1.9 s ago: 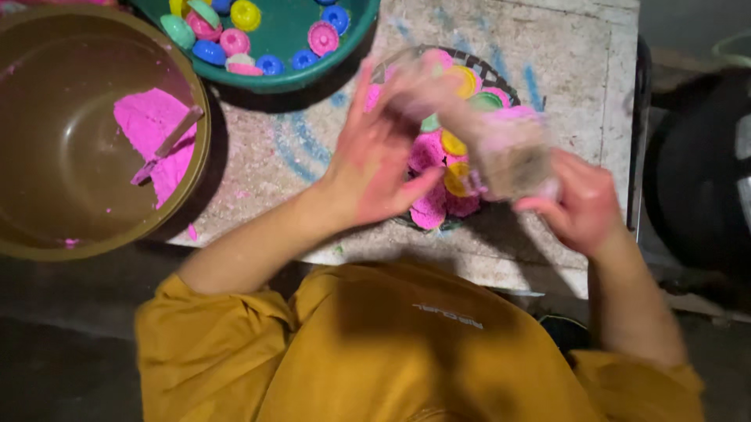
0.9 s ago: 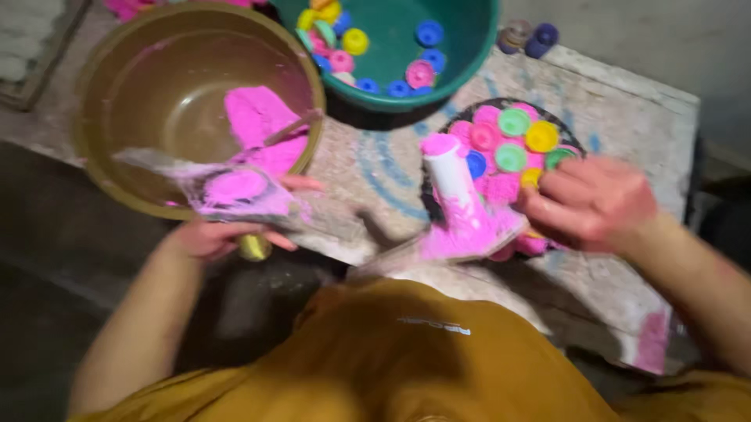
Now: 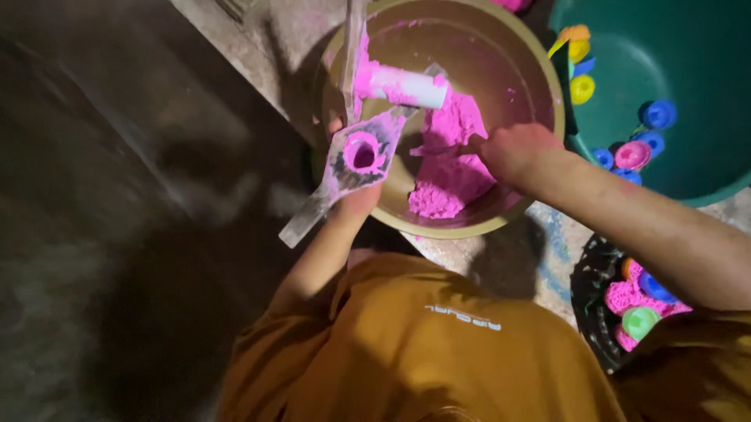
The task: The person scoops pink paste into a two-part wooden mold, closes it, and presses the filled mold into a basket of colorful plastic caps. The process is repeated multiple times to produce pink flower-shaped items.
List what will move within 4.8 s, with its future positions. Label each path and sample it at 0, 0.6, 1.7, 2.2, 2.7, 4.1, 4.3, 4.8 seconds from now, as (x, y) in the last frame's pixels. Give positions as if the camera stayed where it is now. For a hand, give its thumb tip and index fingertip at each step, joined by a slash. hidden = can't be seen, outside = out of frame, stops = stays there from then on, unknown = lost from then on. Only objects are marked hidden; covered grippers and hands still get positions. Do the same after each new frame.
wooden press half with brass barrel: (361, 154) (369, 156) (389, 149) (367, 125) (390, 147) (403, 99) (375, 60) (620, 295)
wooden press half with white plunger: (358, 77) (364, 76) (444, 91) (384, 59) (434, 82) (414, 6) outside outside
paste-covered wooden spatula: (455, 149) (462, 205) (487, 159) (496, 142) (468, 164) (454, 152) (465, 186) (465, 190)
left hand: (385, 147)/(368, 126) (353, 128)/(363, 112) (411, 156)/(407, 124) (396, 136)/(381, 109) (402, 143)/(388, 113) (412, 91)/(379, 46) (401, 71)/(389, 46) (629, 335)/(660, 315)
right hand: (497, 165)/(485, 154) (487, 215)/(488, 214) (565, 201)/(527, 154) (586, 195)/(550, 146) (540, 203)/(494, 158) (465, 175)/(462, 144) (474, 205)/(462, 173) outside

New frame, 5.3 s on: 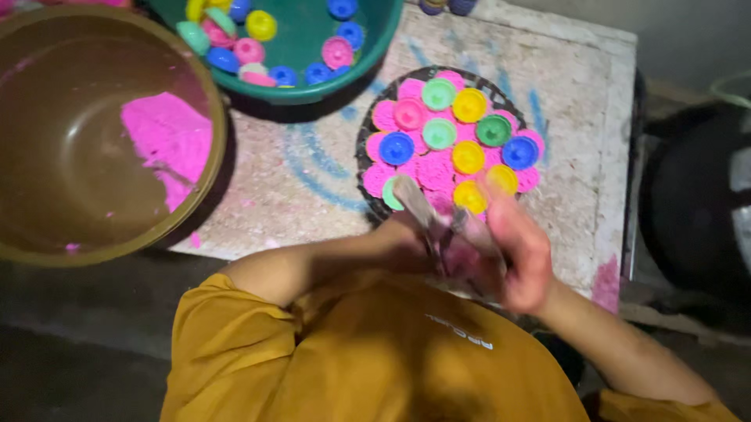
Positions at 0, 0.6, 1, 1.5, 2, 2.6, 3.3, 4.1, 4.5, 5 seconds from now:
wooden press half with brass barrel: (437, 229) (481, 186) (465, 174) (488, 162) (504, 148) (499, 152) (489, 142) (509, 141) (510, 134) (519, 121)
wooden press half with white plunger: (481, 252) (529, 168) (510, 163) (531, 144) (550, 152) (537, 123) (521, 126) (537, 122) (538, 122) (550, 117)
left hand: (458, 276)/(485, 230) (424, 55)/(480, 46) (413, 50)/(441, 66) (439, 21)/(476, 40) (436, 163)/(455, 129) (430, 24)/(466, 38) (451, 35)/(466, 54) (464, 33)/(479, 48) (476, 31)/(487, 43) (470, 100)/(470, 105)
right hand: (489, 242)/(492, 191) (559, 199)/(517, 228) (538, 191)/(512, 227) (555, 182)/(527, 218) (567, 186)/(527, 204) (570, 146)/(537, 188) (547, 153)/(539, 194) (559, 145)/(557, 192) (562, 144)/(556, 183) (569, 144)/(554, 174)

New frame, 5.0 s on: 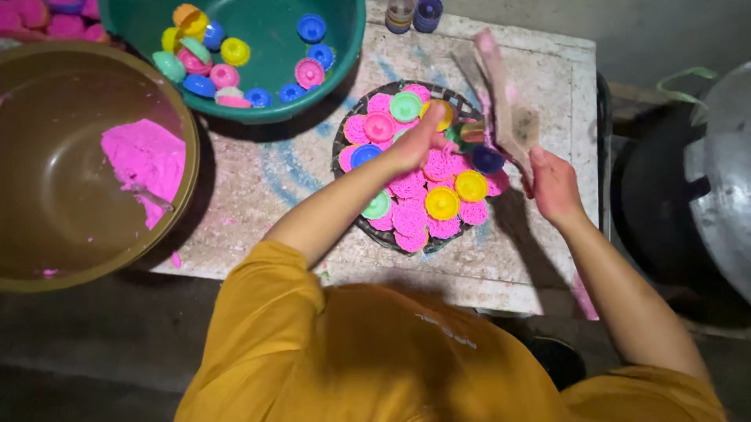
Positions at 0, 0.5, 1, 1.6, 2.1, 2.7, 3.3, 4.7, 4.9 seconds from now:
wooden press half with brass barrel: (488, 129) (370, 209) (183, 375) outside outside outside outside outside outside
wooden press half with white plunger: (518, 123) (403, 206) (191, 416) outside outside outside outside outside outside
paste-covered wooden spatula: (148, 196) (148, 196) (148, 196) (148, 196) (89, 181) (77, 207) (58, 248) (10, 229) (47, 232)
left hand: (440, 111)/(445, 115) (387, 249)/(411, 189) (157, 356)/(182, 331) outside outside outside outside outside outside
right hand: (536, 149)/(527, 177) (444, 265)/(464, 196) (195, 408)/(236, 350) outside (74, 176)/(81, 168) (118, 201)/(123, 199) (24, 265)/(16, 258) (28, 259)/outside outside

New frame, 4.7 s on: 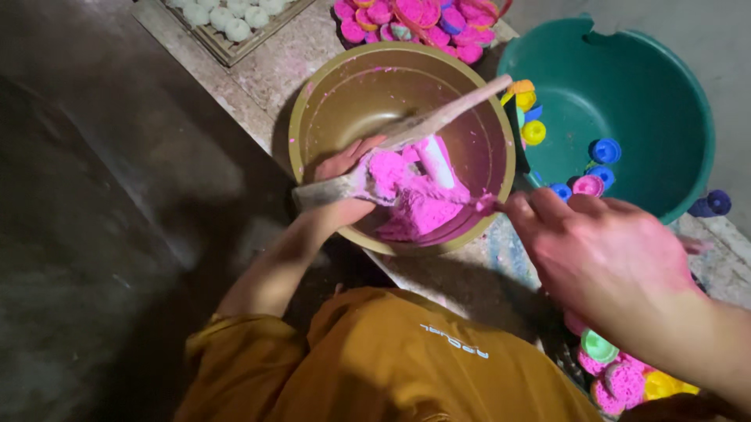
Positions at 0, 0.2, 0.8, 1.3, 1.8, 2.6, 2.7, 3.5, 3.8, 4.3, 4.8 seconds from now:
wooden press half with brass barrel: (375, 178) (403, 192) (392, 179) (383, 172) (364, 144) (366, 94) (356, 93) (635, 399) (711, 414) outside (747, 400)
wooden press half with white plunger: (425, 127) (464, 150) (459, 127) (440, 105) (383, 76) (373, 33) (368, 28) outside outside outside outside
paste-covered wooden spatula: (467, 199) (482, 217) (507, 194) (496, 182) (450, 145) (442, 195) (454, 201) (468, 185) stops
left hand: (390, 170)/(394, 140) (423, 190)/(428, 153) (420, 172)/(422, 134) (401, 178)/(393, 116) (354, 128)/(365, 102) (386, 111)/(354, 64) (383, 110)/(368, 86) (661, 411)/(664, 395) outside outside outside
right hand: (543, 257)/(508, 200) (465, 223)/(456, 202) (472, 206)/(456, 178) (534, 208)/(499, 178) (492, 197)/(477, 142) (453, 212)/(447, 182) (464, 215)/(457, 184) outside outside outside outside

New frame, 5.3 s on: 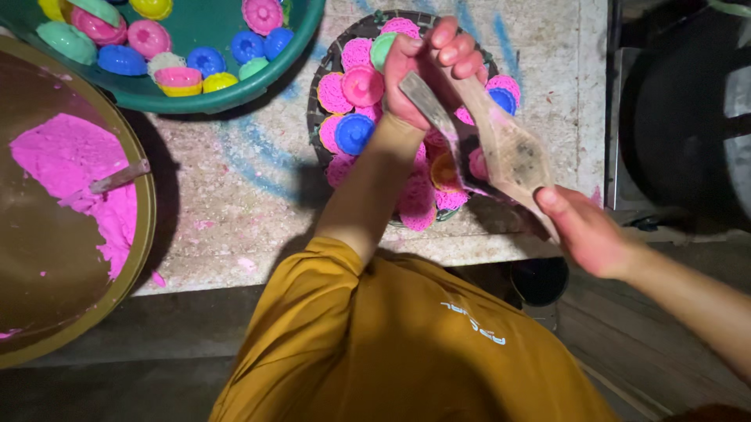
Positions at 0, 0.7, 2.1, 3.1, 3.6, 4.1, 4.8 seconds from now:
wooden press half with brass barrel: (469, 170) (472, 177) (525, 165) (501, 139) (506, 133) (525, 125) (559, 99)
wooden press half with white plunger: (519, 158) (517, 161) (575, 153) (536, 121) (542, 120) (557, 110) (596, 96)
left hand: (418, 44)/(434, 48) (423, 40)/(445, 45) (488, 81)/(523, 64) (458, 18)/(473, 33) (468, 9)/(477, 24) (491, 2)/(499, 15) (457, 152)/(483, 114)
right hand: (546, 192)/(526, 211) (550, 188)/(520, 220) (597, 183)/(542, 201) (570, 143)/(551, 195) (574, 135)/(559, 183) (590, 132)/(578, 177) (624, 131)/(584, 157)

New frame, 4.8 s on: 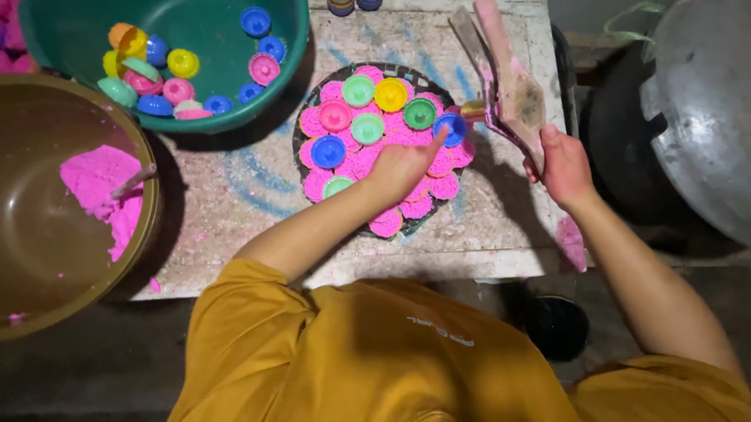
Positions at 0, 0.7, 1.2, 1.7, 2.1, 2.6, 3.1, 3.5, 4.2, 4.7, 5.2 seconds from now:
wooden press half with brass barrel: (493, 105) (309, 351) outside outside outside outside outside outside outside outside outside
wooden press half with white plunger: (523, 100) (326, 397) outside outside outside outside outside outside outside outside outside
paste-covered wooden spatula: (131, 182) (131, 182) (131, 182) (134, 197) (136, 208) (124, 251) (19, 273) outside outside outside outside
left hand: (419, 161)/(437, 127) (302, 359)/(322, 328) (38, 413)/(52, 382) outside outside outside outside outside outside outside outside
right hand: (550, 126)/(528, 155) (356, 399)/(347, 316) (91, 420)/(103, 364) (72, 228)/(37, 200) (116, 225)/(127, 217) (91, 260)/(96, 252) outside outside outside outside outside

